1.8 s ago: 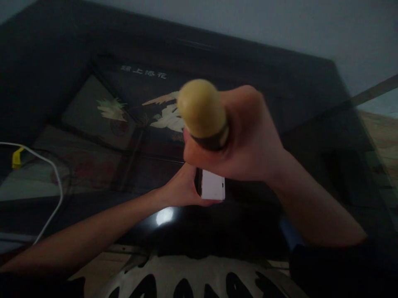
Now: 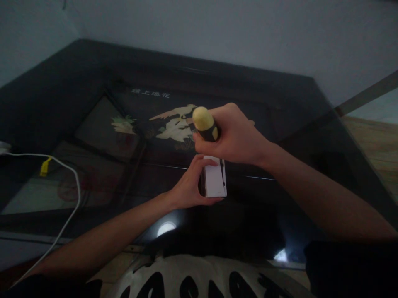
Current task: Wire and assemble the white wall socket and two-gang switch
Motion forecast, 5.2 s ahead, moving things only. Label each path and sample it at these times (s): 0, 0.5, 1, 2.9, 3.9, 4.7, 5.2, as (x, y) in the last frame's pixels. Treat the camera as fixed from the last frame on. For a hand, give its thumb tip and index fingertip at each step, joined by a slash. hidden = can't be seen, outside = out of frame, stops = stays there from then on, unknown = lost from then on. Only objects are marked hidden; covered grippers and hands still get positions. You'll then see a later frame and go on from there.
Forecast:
yellow and black screwdriver: (210, 132) (286, 115) (293, 179) (352, 186) (238, 191) (273, 173) (272, 178)
two-gang switch body in white box: (213, 178) (214, 179) (213, 179) (203, 178) (202, 177) (209, 183) (207, 181)
white square switch frame: (225, 178) (223, 180) (222, 180) (317, 218) (235, 180) (247, 172) (247, 172)
white switch rocker cover: hidden hidden hidden (209, 167) (197, 179) (203, 179) (199, 181)
left hand: (219, 200)/(216, 165) (219, 203)/(219, 167) (221, 207)/(220, 165) (207, 189)/(209, 155) (201, 194)/(205, 161) (207, 197)/(217, 165) (206, 195)/(211, 162)
right hand: (197, 139)/(209, 142) (255, 102)/(270, 123) (287, 159)/(286, 182) (325, 180)/(333, 164) (229, 199)/(225, 185) (285, 164)/(285, 165) (284, 170)/(286, 173)

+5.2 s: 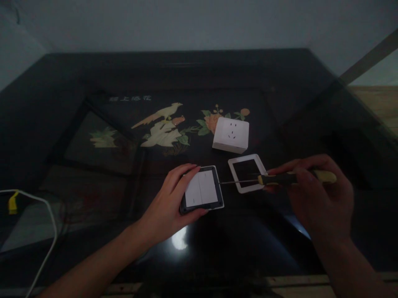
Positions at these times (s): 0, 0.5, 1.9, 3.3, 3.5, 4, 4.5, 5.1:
yellow and black screwdriver: (279, 180) (276, 182) (251, 188) (258, 176) (254, 179) (272, 202) (265, 205) (255, 197)
two-gang switch body in white box: (202, 190) (202, 191) (200, 195) (208, 214) stops
white switch rocker cover: (208, 186) (208, 188) (205, 194) (204, 163) (208, 161) (209, 165) stops
white switch rocker cover: (193, 190) (193, 191) (190, 196) (198, 213) stops
left hand: (203, 208)/(202, 169) (201, 209)/(205, 172) (207, 215)/(203, 176) (205, 175)/(202, 152) (208, 173)/(206, 151) (205, 237)/(204, 192) (210, 242)/(209, 192) (208, 236)/(208, 195)
right hand: (294, 168)/(297, 171) (290, 175)/(293, 175) (254, 192)/(246, 185) (261, 180)/(254, 175) (261, 185)/(250, 178) (282, 206)/(284, 202) (272, 207)/(277, 209) (260, 201)/(253, 190)

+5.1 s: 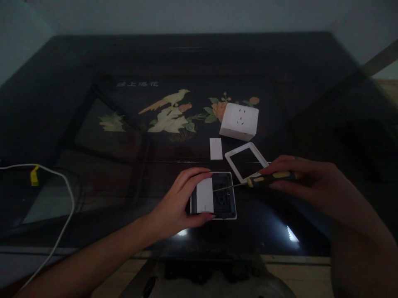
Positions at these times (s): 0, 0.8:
right hand: (266, 183)/(259, 173) (259, 176)/(255, 172)

